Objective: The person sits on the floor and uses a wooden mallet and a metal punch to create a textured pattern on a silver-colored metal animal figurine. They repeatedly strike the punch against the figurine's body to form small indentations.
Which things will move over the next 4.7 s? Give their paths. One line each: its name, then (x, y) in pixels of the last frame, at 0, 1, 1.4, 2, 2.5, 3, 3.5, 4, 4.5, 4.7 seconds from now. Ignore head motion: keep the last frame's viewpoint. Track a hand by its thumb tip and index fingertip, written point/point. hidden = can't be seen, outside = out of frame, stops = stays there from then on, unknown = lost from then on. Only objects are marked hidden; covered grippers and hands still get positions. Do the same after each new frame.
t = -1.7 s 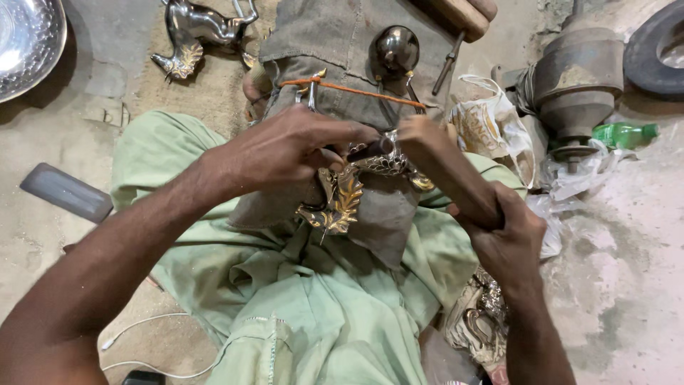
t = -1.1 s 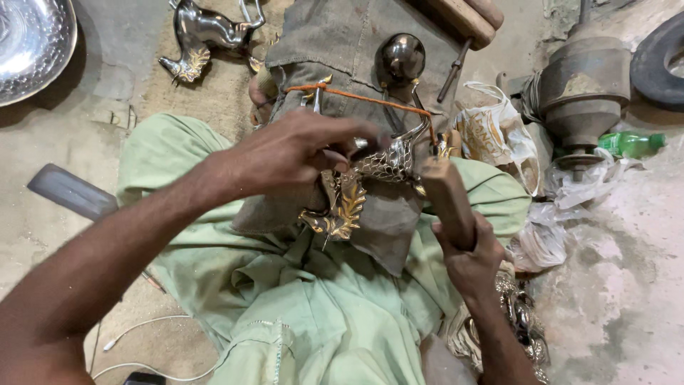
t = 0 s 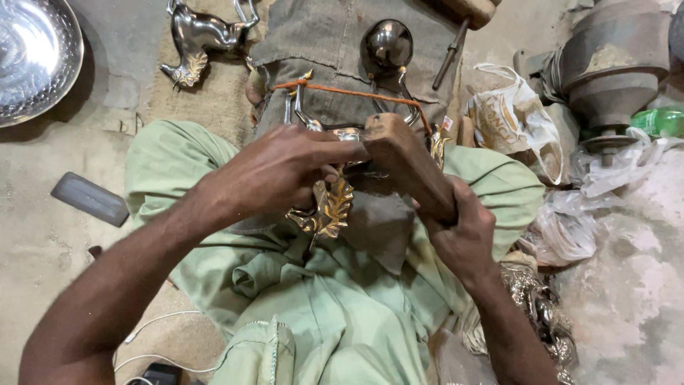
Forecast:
wooden bar mallet: (411, 169) (368, 79) (368, 81) (367, 90) (365, 50) (360, 64) (268, 63) (340, 78) (311, 93) (293, 105)
dark metal punch: (358, 167) (324, 124) (322, 125) (324, 130) (328, 130) (284, 130) (290, 146) (310, 127) (288, 154) (284, 153)
left hand: (318, 171)/(370, 143) (315, 153)/(321, 99) (317, 153)/(319, 102) (320, 158)/(322, 103) (319, 159)/(329, 107) (308, 155)/(273, 106) (314, 162)/(274, 126) (314, 159)/(300, 109) (310, 168)/(274, 128) (309, 166)/(265, 126)
right hand: (421, 203)/(451, 178) (451, 122)/(431, 51) (456, 125)/(435, 59) (456, 135)/(437, 66) (446, 137)/(436, 64) (437, 137)/(437, 66) (417, 97)/(390, 32) (465, 109)/(428, 55) (442, 99)/(405, 43) (406, 87)/(371, 36)

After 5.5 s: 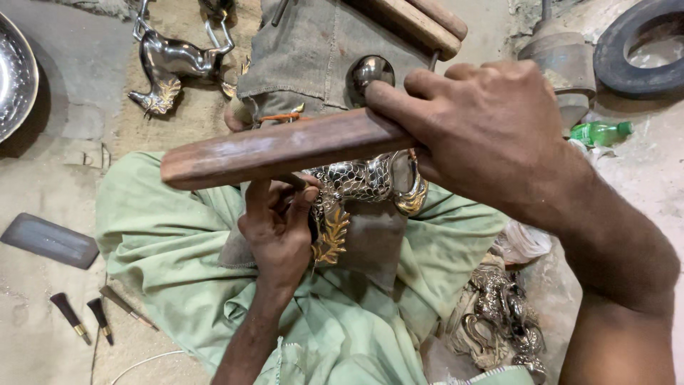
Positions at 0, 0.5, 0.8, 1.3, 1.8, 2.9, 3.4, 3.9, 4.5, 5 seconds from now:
wooden bar mallet: (310, 143) (281, 132) (291, 97) (361, 119) (361, 134) (345, 82) (340, 133) (489, 82) (419, 115) (412, 107)
dark metal punch: (295, 181) (291, 178) (282, 162) (327, 159) (323, 166) (323, 154) (324, 167) (309, 159) stops
left hand: (310, 190)/(269, 154) (312, 193)/(274, 156) (307, 182)/(270, 135) (320, 176)/(326, 133) (314, 178)/(315, 137) (319, 176)/(316, 132) (321, 179)/(320, 139) (309, 182)/(305, 138) (301, 185)/(308, 142) (306, 183)/(308, 141)
right hand: (401, 134)/(375, 85) (412, 137)/(390, 100) (421, 152)/(419, 88) (432, 162)/(440, 98) (458, 153)/(429, 103) (445, 138)/(427, 79) (454, 151)/(418, 95) (455, 153)/(480, 114) (469, 129)/(467, 90) (480, 136)/(483, 100)

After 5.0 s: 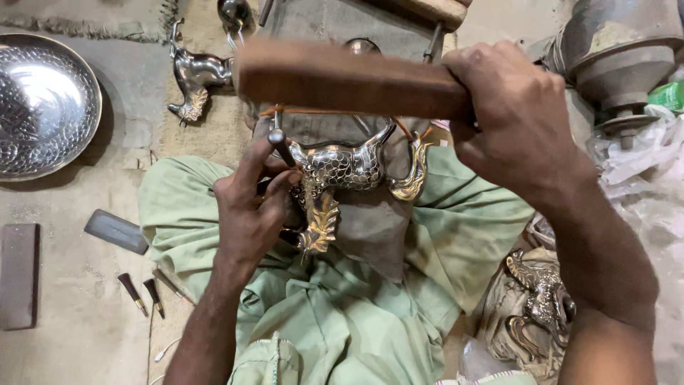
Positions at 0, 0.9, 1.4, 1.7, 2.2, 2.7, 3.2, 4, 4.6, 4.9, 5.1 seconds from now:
wooden bar mallet: (374, 87) (413, 123) (409, 121) (392, 103) (380, 73) (404, 85) (380, 66) (411, 88) (383, 50) (408, 105) (409, 132)
dark metal punch: (284, 151) (289, 156) (287, 160) (263, 142) (287, 136) (288, 133) (287, 128) (288, 131) (288, 129) (293, 134) (297, 140)
left hand: (288, 174)/(278, 133) (286, 171)/(285, 144) (282, 170)/(284, 135) (284, 162)/(266, 125) (279, 162)/(288, 119) (284, 159)/(284, 114) (284, 155)/(281, 111) (290, 155)/(285, 113) (275, 163)/(285, 111) (274, 166)/(289, 113) (277, 161)/(288, 115)
right hand: (459, 110)/(449, 68) (470, 126)/(455, 96) (471, 125)/(458, 93) (474, 127)/(461, 85) (452, 102)/(442, 67) (465, 100)/(447, 52) (450, 96)/(439, 48) (463, 103)/(454, 60) (470, 117)/(454, 70) (476, 128)/(456, 82) (478, 157)/(464, 116)

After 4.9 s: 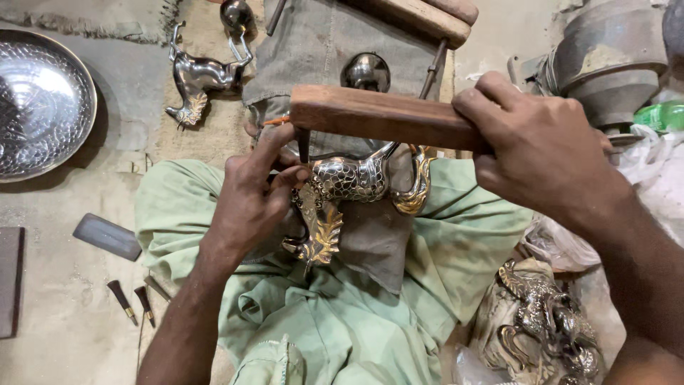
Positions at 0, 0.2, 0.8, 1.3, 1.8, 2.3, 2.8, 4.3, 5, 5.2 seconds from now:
wooden bar mallet: (417, 122) (416, 146) (458, 222) (464, 219) (502, 210) (519, 217) (472, 214) (519, 216) (404, 89) (374, 30)
dark metal punch: (303, 145) (308, 151) (355, 198) (349, 190) (348, 183) (348, 188) (352, 191) (357, 191) (280, 153) (282, 154)
left hand: (282, 176)/(302, 125) (286, 171)/(300, 127) (315, 193)/(366, 186) (308, 188)/(359, 174) (302, 190)/(358, 166) (304, 189)/(356, 175) (303, 190)/(360, 176) (309, 184)/(357, 177) (287, 179)/(277, 138) (290, 180)/(279, 139)
right hand: (482, 147)/(465, 103) (481, 173)/(470, 135) (430, 268)/(463, 246) (436, 259)/(471, 230) (458, 248)/(489, 233) (448, 252)/(479, 231) (455, 247)/(491, 222) (458, 243)/(480, 227) (456, 145)/(439, 73) (422, 94)/(416, 9)

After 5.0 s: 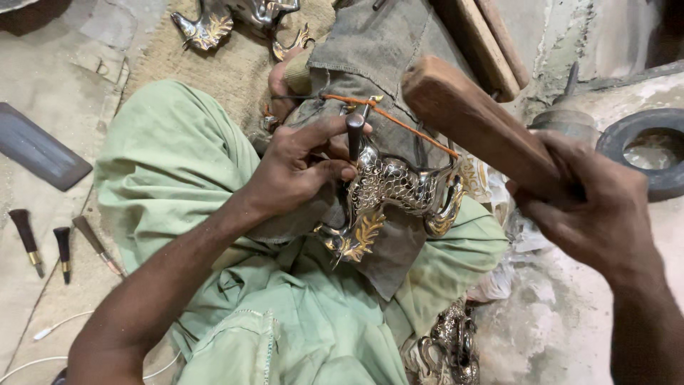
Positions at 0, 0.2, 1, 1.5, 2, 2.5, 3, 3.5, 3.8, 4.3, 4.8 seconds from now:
wooden bar mallet: (492, 130) (511, 74) (510, 52) (448, 114) (448, 108) (434, 78) (535, 60) (445, 113) (444, 92) (439, 80) (452, 109)
dark metal punch: (355, 138) (355, 139) (341, 138) (341, 150) (338, 148) (339, 144) (346, 131) (345, 142) stops
left hand: (347, 166)/(362, 123) (348, 167)/(361, 125) (342, 168)/(347, 126) (338, 169)/(345, 132) (335, 166)/(343, 136) (337, 169)/(344, 140) (348, 167)/(354, 119) (342, 166)/(352, 127) stops
right hand: (514, 194)/(537, 134) (528, 148)/(561, 79) (535, 130)/(532, 74) (534, 142)/(537, 86) (533, 138)/(532, 85) (530, 147)/(531, 106) (519, 136)/(529, 77) (538, 152)/(535, 89) (531, 146)/(529, 85) (539, 154)/(521, 93) (532, 146)/(522, 84)

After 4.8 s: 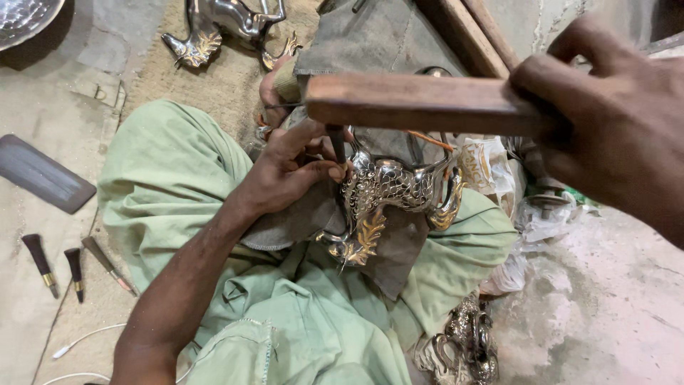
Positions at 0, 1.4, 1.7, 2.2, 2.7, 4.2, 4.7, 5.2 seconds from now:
wooden bar mallet: (444, 105) (592, 50) (466, 102) (484, 94) (511, 74) (500, 105) (523, 118) (554, 110)
dark metal punch: (338, 145) (352, 134) (355, 145) (355, 141) (356, 144) (369, 132) (395, 140) (391, 131)
left hand: (336, 168)/(345, 131) (346, 165)/(355, 122) (344, 161)/(360, 121) (346, 161)/(363, 128) (339, 158)/(360, 127) (349, 152)/(373, 112) (370, 164)/(405, 120) (370, 159)/(403, 117)
right hand: (529, 136)/(513, 74) (538, 113)/(561, 46) (553, 105)/(561, 57) (571, 117)/(575, 88) (559, 156)/(568, 108) (571, 153)/(577, 115) (516, 195)/(579, 138) (549, 189)/(581, 150)

